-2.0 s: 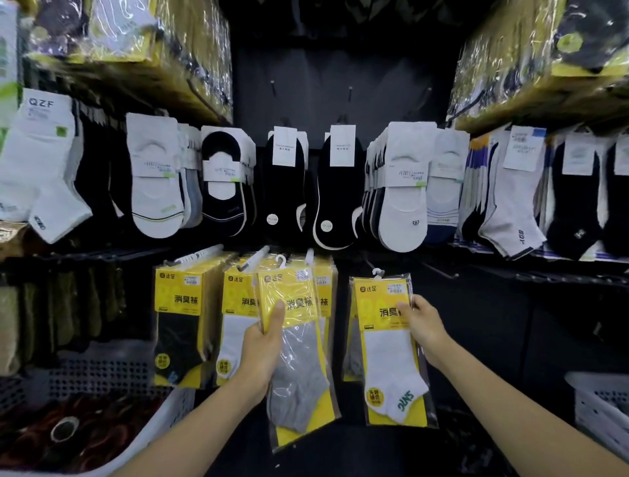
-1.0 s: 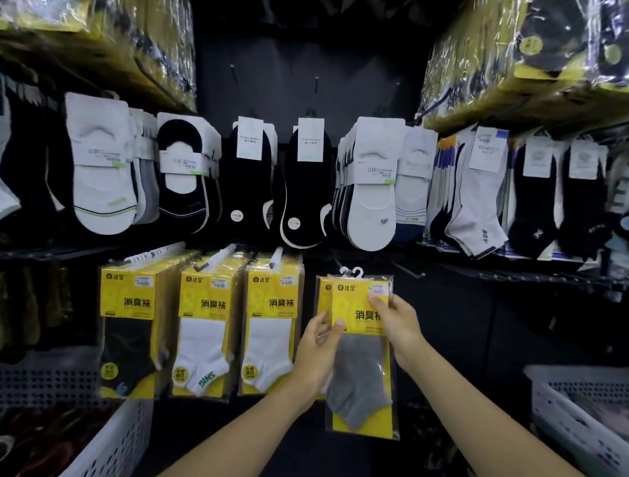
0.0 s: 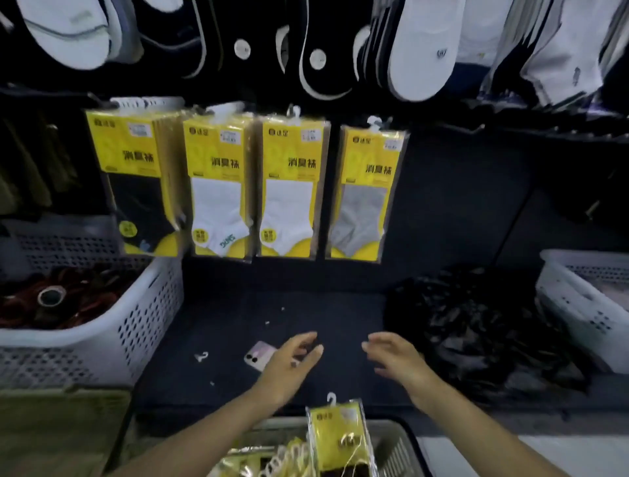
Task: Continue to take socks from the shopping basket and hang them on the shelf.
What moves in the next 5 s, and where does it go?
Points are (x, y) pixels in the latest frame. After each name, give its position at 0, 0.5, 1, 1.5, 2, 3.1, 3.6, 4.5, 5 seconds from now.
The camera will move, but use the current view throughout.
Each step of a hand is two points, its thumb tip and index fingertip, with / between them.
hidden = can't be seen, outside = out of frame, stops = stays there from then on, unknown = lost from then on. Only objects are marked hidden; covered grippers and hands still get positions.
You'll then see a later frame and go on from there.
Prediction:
yellow pack of black socks with red logo: (341, 447) outside outside outside outside (399, 173) (378, 133) (378, 133) hidden
yellow pack of black socks: hidden outside outside outside outside (282, 188) (308, 208) (419, 131) (430, 41)
yellow pack of black socks with red logo: hidden hidden hidden hidden (184, 404) (228, 154) (252, 178) (289, 216) (307, 226)
left hand: (319, 346)/(318, 331) (304, 472)/(298, 452) outside outside (225, 411)/(228, 404) (251, 155)/(242, 192) (279, 175)/(282, 204) (265, 146)/(259, 180) (290, 153)/(293, 162)
right hand: (362, 346)/(364, 341) (344, 463)/(350, 461) (281, 470)/(281, 457) (265, 474)/(276, 455) (263, 390)/(269, 387) (398, 160)/(396, 155) (399, 183)/(397, 187) (406, 164)/(405, 159) (407, 185)/(404, 192)

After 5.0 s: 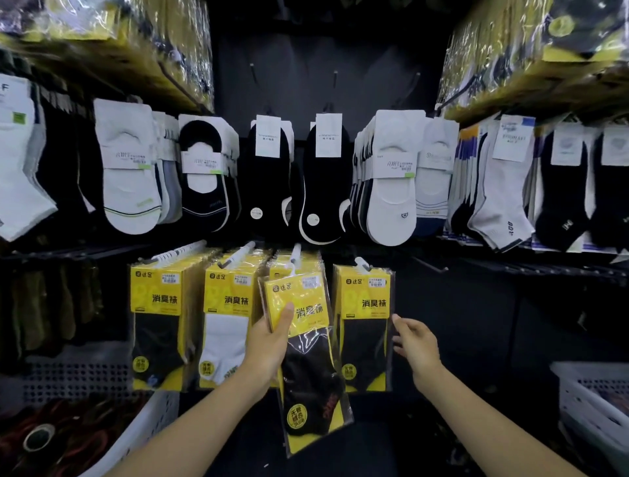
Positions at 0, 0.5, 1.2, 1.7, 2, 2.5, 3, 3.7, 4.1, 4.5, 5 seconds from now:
yellow pack of black socks with red logo: (307, 362) (378, 364) (363, 325) (352, 301) (349, 309) stops
yellow pack of black socks: hidden hidden hidden hidden hidden outside outside outside outside (401, 376) (382, 350)
yellow pack of gray socks: hidden hidden hidden hidden hidden hidden hidden outside outside (284, 411) (266, 374)
yellow pack of black socks with red logo: hidden hidden hidden hidden hidden hidden hidden hidden (267, 414) (233, 331) (227, 309)
yellow pack of gray socks with dark logo: hidden hidden hidden hidden hidden hidden hidden hidden (252, 418) (219, 335) (212, 310)
left hand: (291, 300)/(293, 306) (356, 314)/(354, 313) (356, 301)/(335, 289) (354, 332)/(336, 319) outside/(324, 476) outside outside outside (293, 430)/(300, 446) (258, 338)/(259, 353) (252, 311)/(253, 334)
right hand: (394, 316)/(393, 321) (399, 310)/(396, 307) (372, 286)/(373, 289) (381, 336)/(381, 336) outside outside outside (335, 476)/(337, 473) (371, 422)/(369, 428) (417, 330)/(412, 337) (391, 307)/(387, 312)

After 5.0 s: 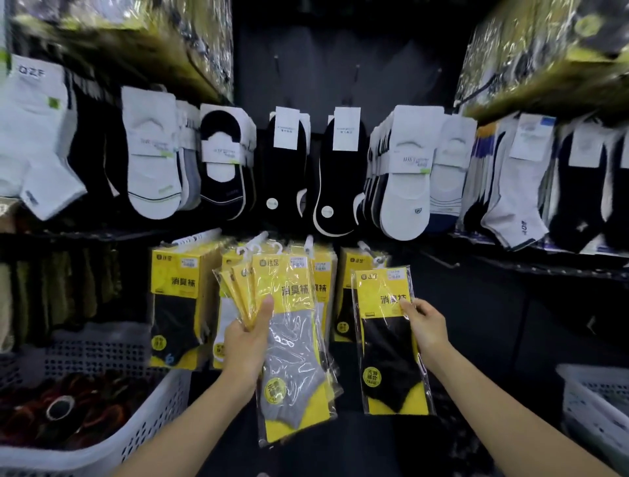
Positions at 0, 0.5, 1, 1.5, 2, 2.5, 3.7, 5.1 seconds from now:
yellow pack of black socks: (390, 340) (370, 312) (370, 312) (370, 312) hidden hidden hidden hidden
yellow pack of gray socks: (292, 346) (321, 355) (356, 365) (389, 331) (379, 307) (379, 307) hidden hidden
yellow pack of black socks with red logo: (245, 293) (278, 302) (315, 351) (304, 352) (318, 373) (347, 399) (373, 317) hidden
yellow pack of gray socks with dark logo: (231, 293) (264, 305) (285, 309) (256, 301) (271, 310) (311, 332) (319, 356) (366, 303)
left hand: (269, 295)/(268, 318) (300, 308)/(297, 330) (312, 310)/(317, 319) (280, 296)/(275, 326) (303, 310)/(303, 323) (339, 337)/(328, 336) (315, 307)/(318, 311) (366, 296)/(342, 282)
right hand: (401, 300)/(397, 305) (385, 307)/(381, 312) (374, 328)/(374, 329) (397, 301)/(396, 300) (401, 330)/(402, 332) (367, 347)/(373, 360) (390, 314)/(388, 319) (378, 296)/(382, 304)

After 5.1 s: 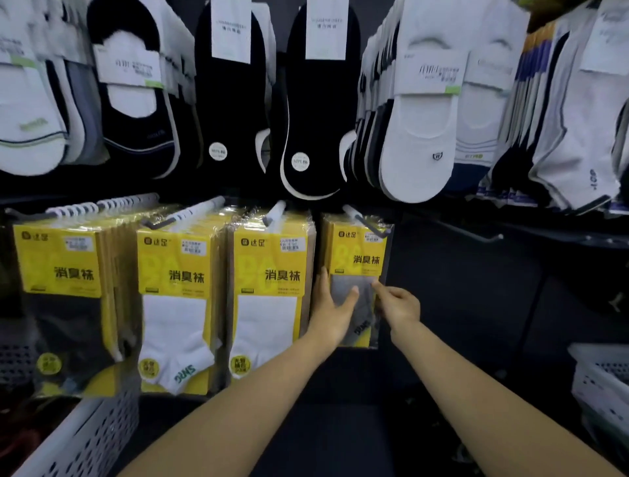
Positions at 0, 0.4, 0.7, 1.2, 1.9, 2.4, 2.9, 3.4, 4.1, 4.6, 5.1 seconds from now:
yellow pack of white socks with green logo: hidden hidden outside outside outside outside (380, 455) outside (350, 454) (402, 333) (353, 297)
yellow pack of gray socks with dark logo: hidden hidden hidden hidden outside outside (273, 390) (271, 361) (274, 321) (265, 328) (274, 323)
yellow pack of gray socks with dark logo: hidden hidden hidden hidden outside (172, 465) (197, 307) (185, 348) (201, 305) (207, 250) (236, 259)
left hand: (358, 282)/(324, 263) outside/(315, 448) outside outside outside (211, 471)/outside (244, 317)/(267, 343) (291, 410)/(281, 369) (308, 337)/(280, 309) (253, 266)/(225, 316) (268, 274)/(276, 296)
right hand: (372, 279)/(377, 288) outside outside outside outside (395, 436)/(386, 458) (398, 339)/(388, 338) (370, 351)/(364, 331) (371, 328)/(372, 311) (416, 259)/(411, 258) (393, 275)/(400, 276)

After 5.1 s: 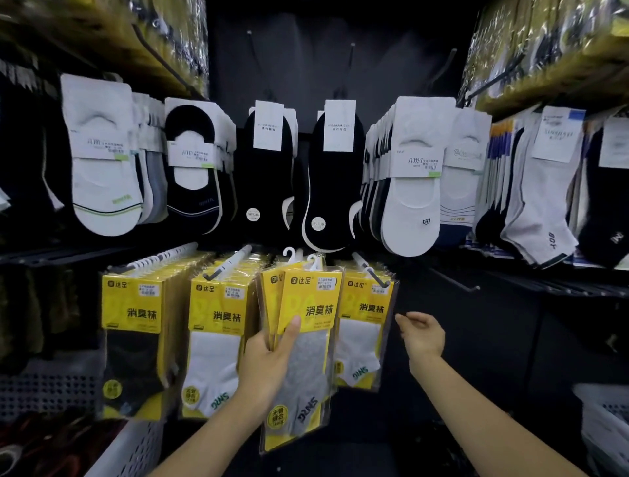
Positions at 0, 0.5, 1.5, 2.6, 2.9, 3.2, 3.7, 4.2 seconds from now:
yellow pack of gray socks with dark logo: (300, 356) (339, 393) (389, 360) hidden hidden hidden hidden hidden
yellow pack of gray socks with dark logo: (272, 305) (296, 337) (303, 344) (397, 384) (375, 360) (366, 334) (358, 340) (358, 340)
left hand: (296, 316)/(300, 334) (337, 343)/(326, 336) (302, 302)/(272, 335) (376, 325)/(358, 305) (362, 314)/(344, 297) (360, 313)/(340, 302) outside outside
right hand: (396, 316)/(402, 317) (367, 328)/(363, 327) (394, 306)/(390, 310) (402, 313)/(400, 309) (382, 301)/(384, 300) (384, 307)/(392, 317) outside outside

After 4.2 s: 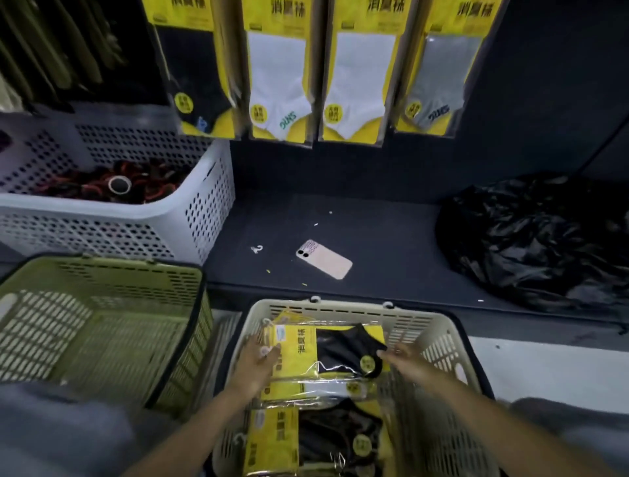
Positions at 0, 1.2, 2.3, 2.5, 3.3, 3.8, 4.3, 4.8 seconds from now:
yellow pack of black socks: (326, 351) (372, 217) (556, 27) outside outside outside hidden hidden
yellow pack of black socks with red logo: hidden hidden (388, 74) (389, 49) (403, 96) (484, 100) (477, 70) (473, 52)
yellow pack of black socks: hidden hidden outside outside (366, 3) (410, 61) (402, 51) (417, 67)
left hand: (281, 345)/(270, 330) (344, 212)/(346, 207) outside/(363, 28) outside/(380, 0) (401, 1)/(405, 15) outside/(373, 26) outside/(373, 12) outside/(389, 34)
right hand: (374, 351)/(387, 349) (410, 242)/(413, 236) (549, 17)/(536, 14) outside outside/(447, 14) outside/(539, 3) outside (513, 8)/(501, 25)

